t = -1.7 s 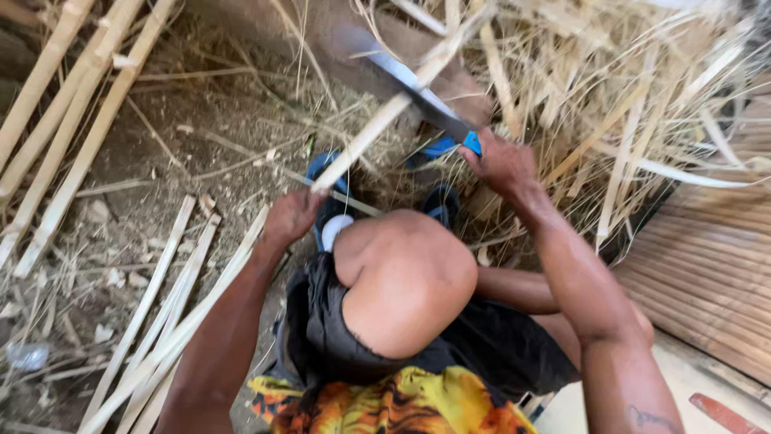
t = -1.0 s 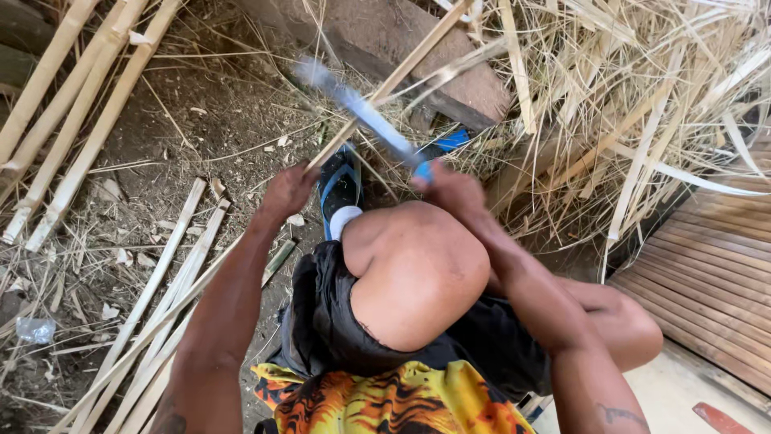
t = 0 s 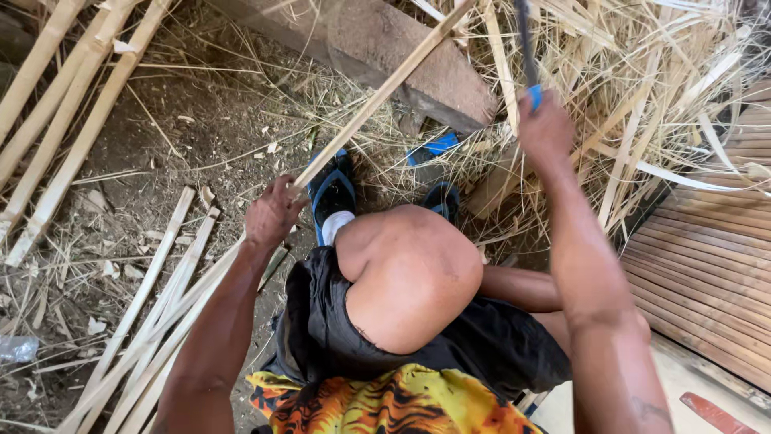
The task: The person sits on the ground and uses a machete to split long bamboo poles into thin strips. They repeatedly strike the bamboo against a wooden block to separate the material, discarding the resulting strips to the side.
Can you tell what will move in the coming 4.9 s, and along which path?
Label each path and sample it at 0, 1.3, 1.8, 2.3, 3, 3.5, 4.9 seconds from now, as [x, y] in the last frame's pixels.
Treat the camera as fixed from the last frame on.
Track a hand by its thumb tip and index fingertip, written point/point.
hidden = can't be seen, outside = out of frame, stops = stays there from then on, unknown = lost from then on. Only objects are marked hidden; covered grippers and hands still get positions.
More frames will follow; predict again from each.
machete with blue handle: [526, 48] [509, 49] [474, 50] [421, 60] [330, 93] [252, 18] [413, 43]
long green-backed bamboo strip: [287, 195] [271, 194] [265, 204] [207, 275] [170, 362] stops
long green-backed bamboo strip: [89, 70] [89, 70] [89, 70] [89, 70] [89, 70] [89, 70] [268, 193]
left hand: [305, 193]/[291, 180] [303, 169]/[297, 164] [348, 139]/[337, 114] [299, 180]/[288, 169] [252, 269]/[238, 262] [189, 154]/[179, 147] [285, 180]/[269, 188]
right hand: [521, 94]/[528, 109] [519, 98]/[534, 102] [480, 121]/[496, 119] [439, 137]/[452, 132] [359, 162]/[370, 149] [296, 99]/[305, 94] [415, 135]/[425, 132]

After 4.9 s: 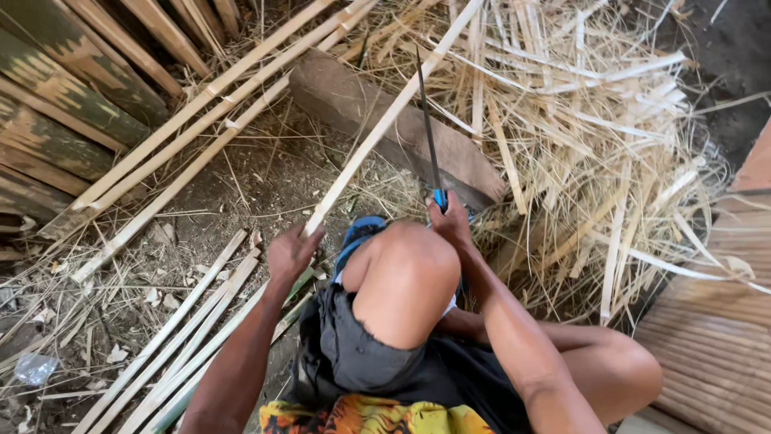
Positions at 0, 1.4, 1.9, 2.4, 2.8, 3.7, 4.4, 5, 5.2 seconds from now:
machete with blue handle: [430, 135] [426, 159] [376, 209] [429, 150] [438, 156] [386, 191] [383, 192] [487, 145] [457, 149]
long green-backed bamboo strip: [307, 235] [337, 248] [338, 246] [341, 236] [329, 248] [345, 233] [344, 242] [318, 264] [330, 239]
long thin bamboo shaving: hidden hidden hidden hidden hidden [389, 178] [391, 176] [361, 226] [419, 234]
left hand: [321, 226]/[306, 235] [347, 235]/[345, 252] [346, 238]/[341, 257] [362, 230]/[351, 227] [340, 252]/[325, 244] [355, 224]/[347, 208] [340, 238]/[340, 227] [299, 283]/[298, 266] [341, 240]/[326, 231]
right hand: [429, 200]/[437, 200] [443, 211]/[455, 214] [424, 224]/[438, 217] [446, 196]/[463, 197] [457, 188]/[474, 189] [433, 220]/[448, 215] [429, 232]/[441, 225] [486, 188]/[500, 192] [475, 196]/[489, 197]

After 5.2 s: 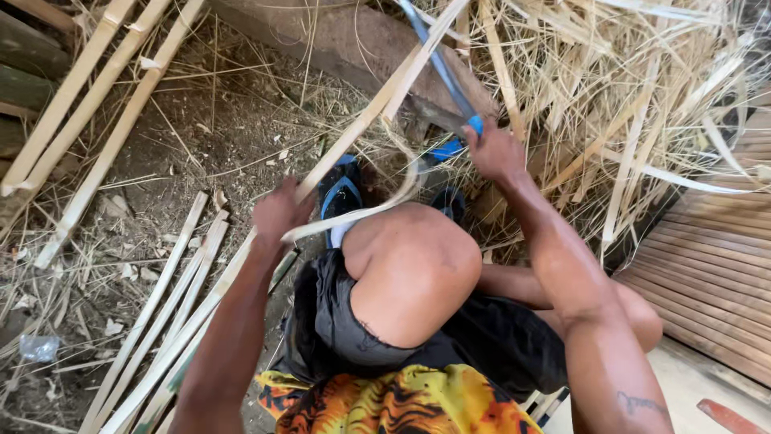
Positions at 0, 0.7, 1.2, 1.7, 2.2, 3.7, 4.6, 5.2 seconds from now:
machete with blue handle: [443, 70] [417, 85] [393, 99] [376, 141] [452, 81] [462, 77] [489, 75] [507, 81]
long green-backed bamboo strip: [301, 195] [315, 179] [310, 187] [307, 201] [296, 215] [318, 192] [318, 187] [306, 213]
long thin bamboo shaving: [404, 181] [441, 150] [428, 163] [385, 191] [416, 194] [404, 196] [368, 191] [351, 147]
left hand: [312, 197]/[294, 188] [357, 161]/[335, 152] [340, 180]/[319, 171] [321, 208]/[303, 202] [311, 221]/[290, 216] [339, 171]/[340, 177] [333, 178]/[327, 178] [320, 216]/[314, 221]
right hand: [468, 132]/[484, 130] [450, 152]/[462, 155] [434, 161]/[451, 154] [447, 143]/[463, 144] [483, 135]/[500, 124] [462, 136]/[481, 139] [497, 129]/[511, 139] [515, 121]/[528, 129]

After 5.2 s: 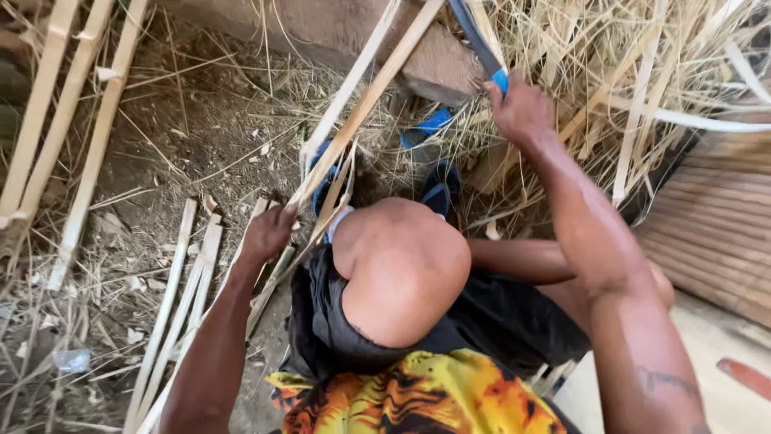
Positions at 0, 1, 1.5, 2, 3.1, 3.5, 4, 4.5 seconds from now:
machete with blue handle: [477, 42] [429, 50] [398, 57] [475, 19] [433, 84] [452, 73] [431, 122] [554, 51]
long green-backed bamboo strip: [292, 207] [296, 194] [286, 189] [266, 199] [213, 217] [213, 217] [213, 217] [227, 161]
long thin bamboo shaving: [323, 135] [335, 148] [291, 158] [259, 165] [330, 183] [342, 15] [502, 136] [669, 117]
left hand: [300, 211]/[297, 216] [306, 187]/[300, 197] [289, 182]/[278, 193] [259, 210]/[247, 217] [322, 219]/[320, 218] [305, 60]/[313, 42] [440, 106]/[442, 56] [266, 130]/[252, 113]
right hand: [490, 86]/[507, 92] [454, 103]/[474, 96] [441, 121]/[460, 120] [480, 80]/[494, 89] [441, 152]/[446, 167] [451, 149]/[450, 163] [439, 174]/[448, 179] [522, 109]/[518, 116]

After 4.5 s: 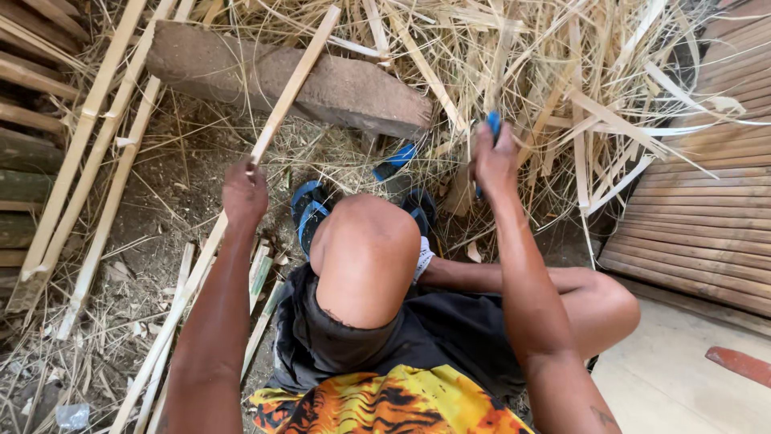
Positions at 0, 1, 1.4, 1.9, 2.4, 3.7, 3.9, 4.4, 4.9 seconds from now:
machete with blue handle: [498, 78] [363, 129] [330, 181] [369, 123] [391, 97] [326, 200] [373, 104] [345, 161] [367, 121]
long green-backed bamboo strip: [231, 207] [294, 231] [306, 230] [298, 243] [277, 262] [293, 238] [292, 241] [288, 245] [294, 238]
left hand: [263, 174]/[251, 161] [308, 202]/[303, 197] [317, 201]/[312, 209] [309, 221]/[298, 222] [281, 250]/[275, 257] [302, 216]/[291, 211] [301, 223]/[290, 227] [293, 231]/[286, 229] [309, 206]/[309, 208]
right hand: [480, 129]/[480, 136] [404, 179]/[423, 177] [386, 187]/[402, 180] [425, 143]/[446, 149] [439, 128]/[455, 130] [396, 182]/[404, 183] [406, 165]/[424, 167] [404, 184]/[417, 179] [415, 169]/[429, 167]

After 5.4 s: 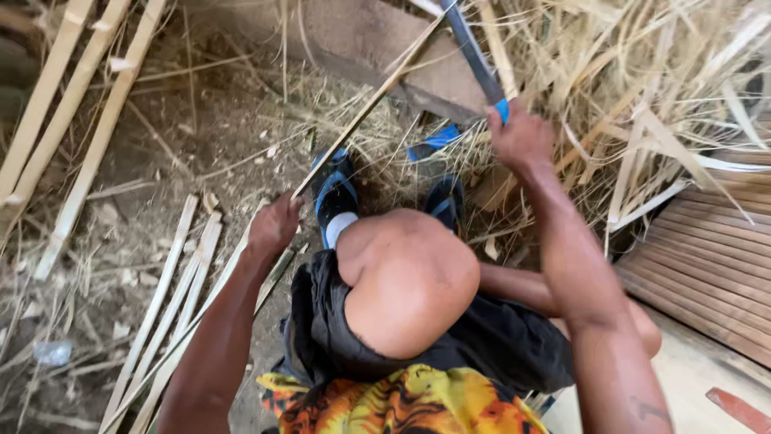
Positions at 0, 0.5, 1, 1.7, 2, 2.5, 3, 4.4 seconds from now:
machete with blue handle: [475, 60] [536, 30] [413, 52] [398, 18] [347, 101] [409, 77] [466, 67] [441, 18]
long green-backed bamboo strip: [283, 211] [268, 201] [254, 197] [192, 206] [104, 131] [245, 103] [306, 175] [264, 223]
left hand: [302, 191]/[296, 188] [264, 199]/[260, 195] [281, 155]/[296, 151] [274, 144]/[239, 104] [222, 132]/[125, 91] [265, 133]/[234, 107] [316, 158]/[309, 141] [276, 218]/[273, 231]
right hand: [472, 121]/[487, 126] [522, 91]/[526, 105] [442, 117]/[460, 106] [427, 104]/[438, 90] [386, 164]/[395, 156] [416, 154]/[431, 151] [449, 150]/[461, 142] [451, 80]/[470, 85]

